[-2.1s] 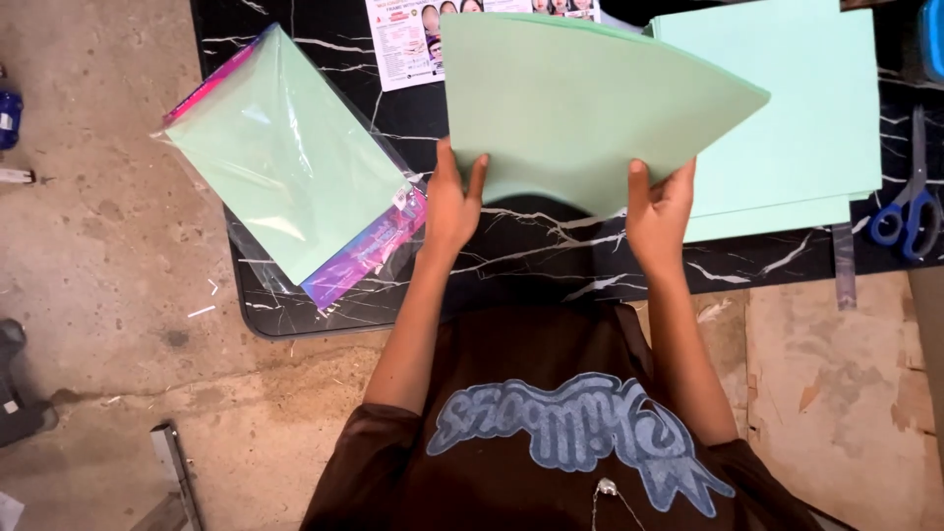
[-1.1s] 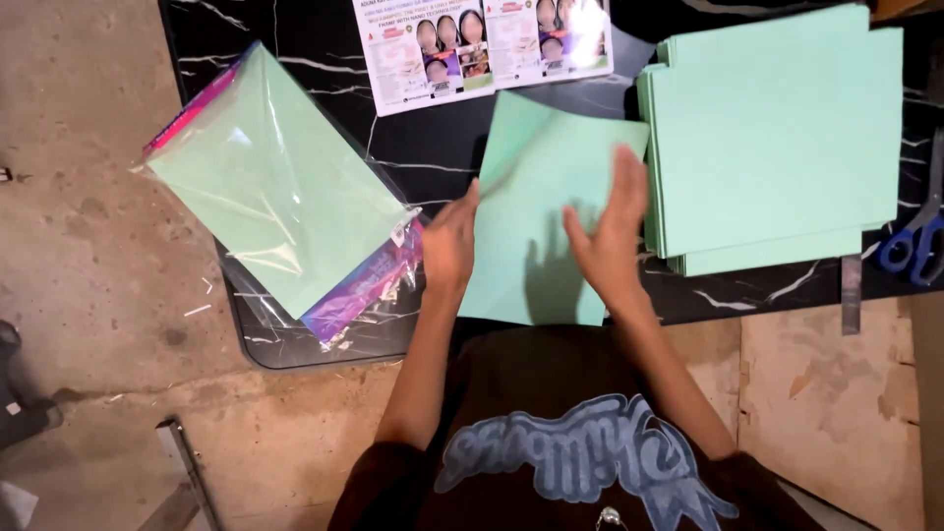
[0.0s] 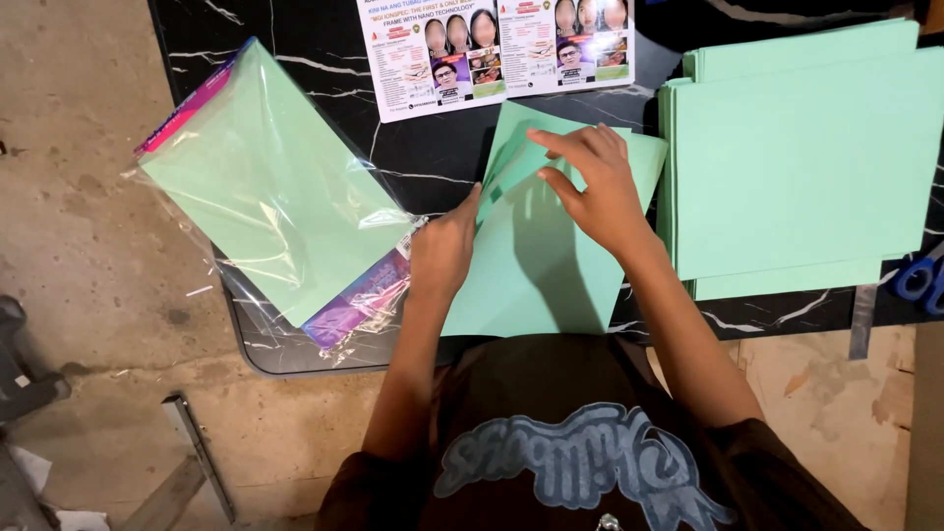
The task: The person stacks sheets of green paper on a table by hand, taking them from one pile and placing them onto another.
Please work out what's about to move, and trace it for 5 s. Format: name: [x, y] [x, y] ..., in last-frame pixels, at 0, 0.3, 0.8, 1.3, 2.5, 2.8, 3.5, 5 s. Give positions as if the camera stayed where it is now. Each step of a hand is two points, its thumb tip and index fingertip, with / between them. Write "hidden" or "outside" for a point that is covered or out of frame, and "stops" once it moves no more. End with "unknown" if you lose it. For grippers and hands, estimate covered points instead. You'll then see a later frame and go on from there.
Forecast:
left hand: [470, 214]/[476, 187] [480, 203]/[476, 180] [476, 198]/[472, 191] [480, 201]/[476, 195] [478, 191]/[478, 180] [484, 196]/[484, 178] [488, 194]/[490, 178] [494, 198]/[487, 157]
right hand: [543, 174]/[534, 140] [564, 175]/[555, 160] [548, 174]/[546, 126] [555, 178]/[548, 161] [557, 172]/[552, 137] [546, 171]/[537, 159] [544, 162]/[533, 121] [552, 172]/[547, 154]

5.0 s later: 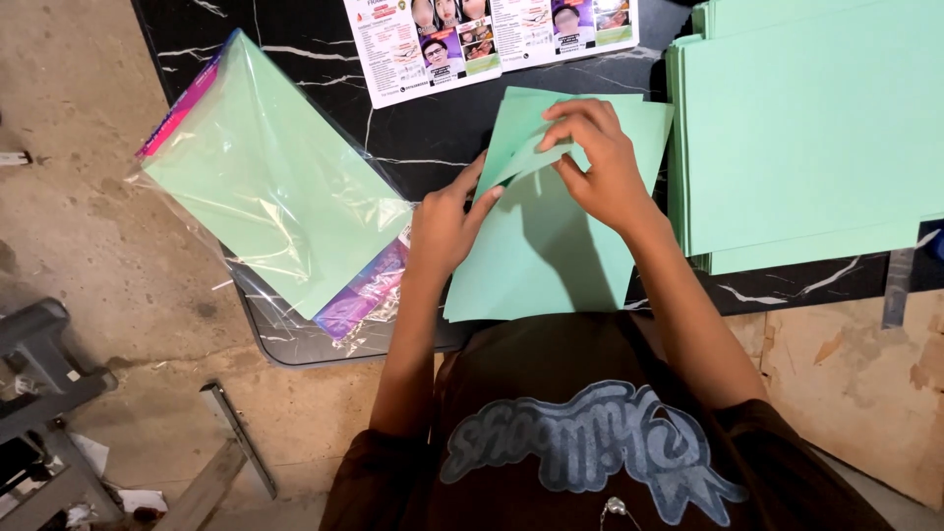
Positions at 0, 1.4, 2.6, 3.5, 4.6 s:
left hand: [495, 189]/[486, 147] [479, 181]/[482, 169] [484, 171]/[475, 169] [481, 173]/[474, 170] [488, 177]/[485, 174]
right hand: [554, 160]/[547, 143] [530, 152]/[534, 137] [538, 168]/[545, 151] [539, 166]/[548, 146] [538, 165]/[539, 121]

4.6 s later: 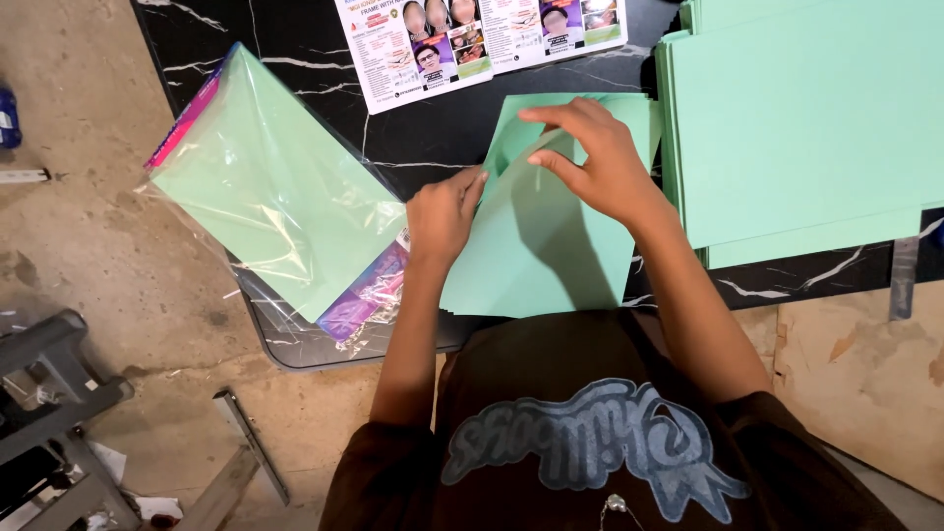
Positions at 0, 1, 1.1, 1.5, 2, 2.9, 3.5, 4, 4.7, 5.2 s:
left hand: [483, 177]/[481, 175] [480, 179]/[481, 162] [482, 185]/[484, 164] [494, 167]/[480, 162] [478, 174]/[480, 162] [484, 178]/[490, 157] [493, 152]/[480, 146] [475, 176]/[475, 167] [482, 157]/[487, 164] [486, 163]/[480, 159]
right hand: [529, 161]/[527, 118] [533, 160]/[529, 112] [529, 159]/[522, 119] [545, 163]/[554, 148] [539, 157]/[541, 127] [532, 157]/[538, 145] [537, 170]/[539, 150] [527, 164]/[512, 108] [537, 173]/[528, 160] [538, 173]/[529, 149]

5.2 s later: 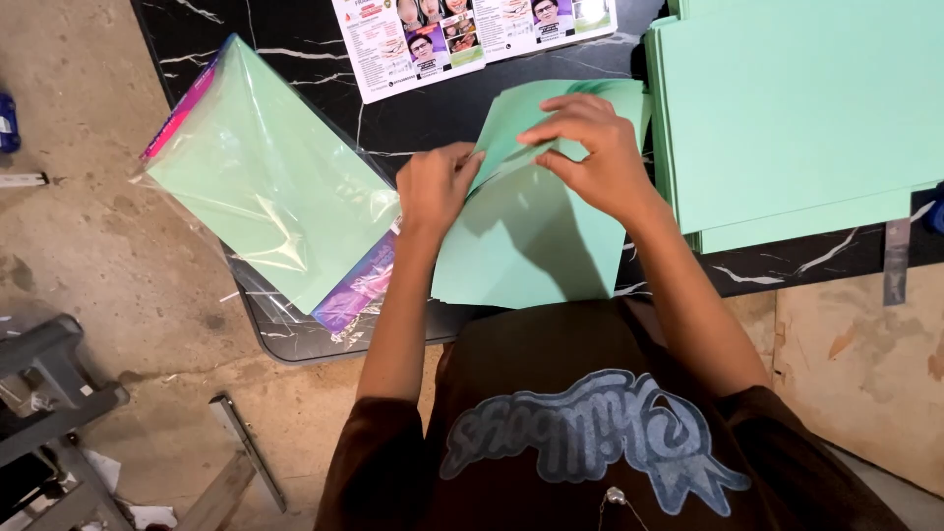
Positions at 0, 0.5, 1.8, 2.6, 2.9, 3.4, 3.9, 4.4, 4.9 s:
batch of green paper sheets: [538, 196] [540, 196] [543, 203] [579, 206] [588, 192] [577, 219] [585, 185] [574, 133] [578, 168]
left hand: [483, 155]/[476, 152] [483, 166]/[493, 141] [503, 184]/[500, 147] [498, 254]/[466, 184] [496, 216]/[465, 175] [483, 241]/[434, 173] [477, 205]/[445, 173] [478, 207]/[470, 183] [464, 205]/[457, 200]
right hand: [534, 162]/[525, 137] [523, 149]/[527, 128] [525, 149]/[535, 126] [656, 227]/[712, 162] [666, 197]/[685, 162] [664, 232]/[724, 175] [644, 193]/[702, 166] [607, 200]/[634, 175] [622, 207]/[676, 190]

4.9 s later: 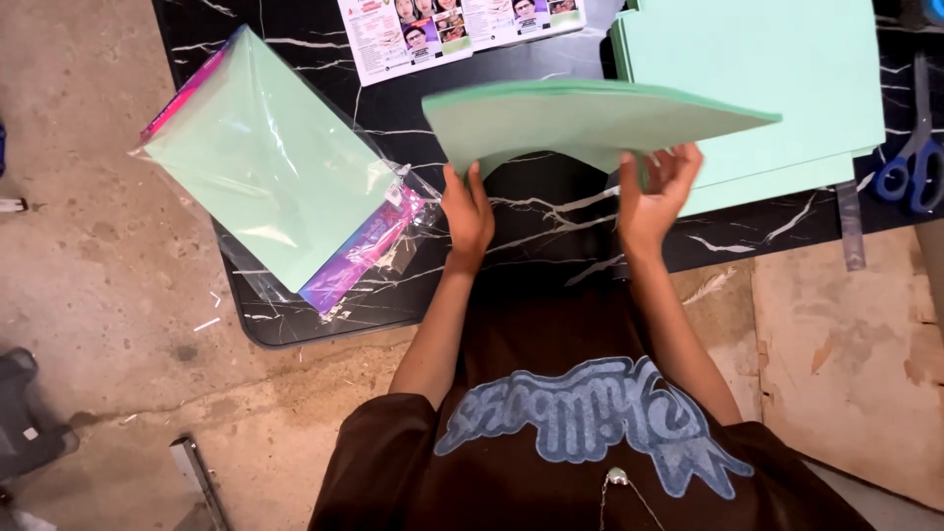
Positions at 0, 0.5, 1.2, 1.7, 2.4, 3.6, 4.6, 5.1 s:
batch of green paper sheets: [583, 121] [555, 102] [600, 46] [595, 61] [581, 67] [741, 44] [741, 82] [736, 84]
left hand: [474, 166]/[467, 163] [468, 162]/[469, 150] [478, 103]/[479, 102] [480, 100]/[481, 94] [502, 91]/[467, 56] [657, 120]/[646, 85] [639, 156]/[617, 188] [685, 213]/[665, 223]
right hand: [626, 159]/[676, 135] [688, 151]/[703, 157] [679, 149]/[696, 149] [710, 102]/[758, 69] [627, 104]/[647, 93] [851, 60]/[892, 1] [877, 114]/[896, 114] [831, 169]/[857, 198]

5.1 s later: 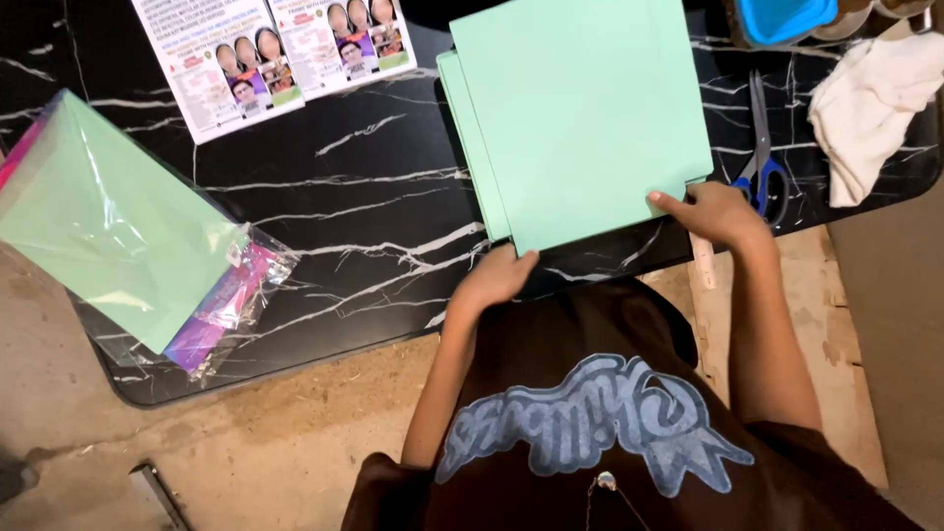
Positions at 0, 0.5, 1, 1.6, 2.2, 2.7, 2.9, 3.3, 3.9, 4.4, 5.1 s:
batch of green paper sheets: [569, 115] [577, 99] [588, 107] [582, 126] [582, 120] [589, 118] stops
single green paper sheet: hidden hidden hidden hidden hidden hidden hidden [154, 234] [113, 267] [158, 460] [360, 231]
left hand: [533, 249]/[524, 255] [546, 232]/[534, 231] outside/[469, 34] outside/[462, 39] outside/[466, 42] [325, 269]/[323, 254] [288, 311]/[275, 302] [244, 322]/[215, 296] [196, 330]/[187, 325] [194, 489]/[212, 474] [295, 171]/[290, 157]
right hand: [655, 196]/[689, 216] [670, 191]/[702, 208] outside outside outside [640, 70]/[642, 65] [599, 102]/[604, 98] [457, 192]/[456, 190] [429, 238]/[428, 234] [438, 237]/[436, 236] [435, 229]/[439, 215]

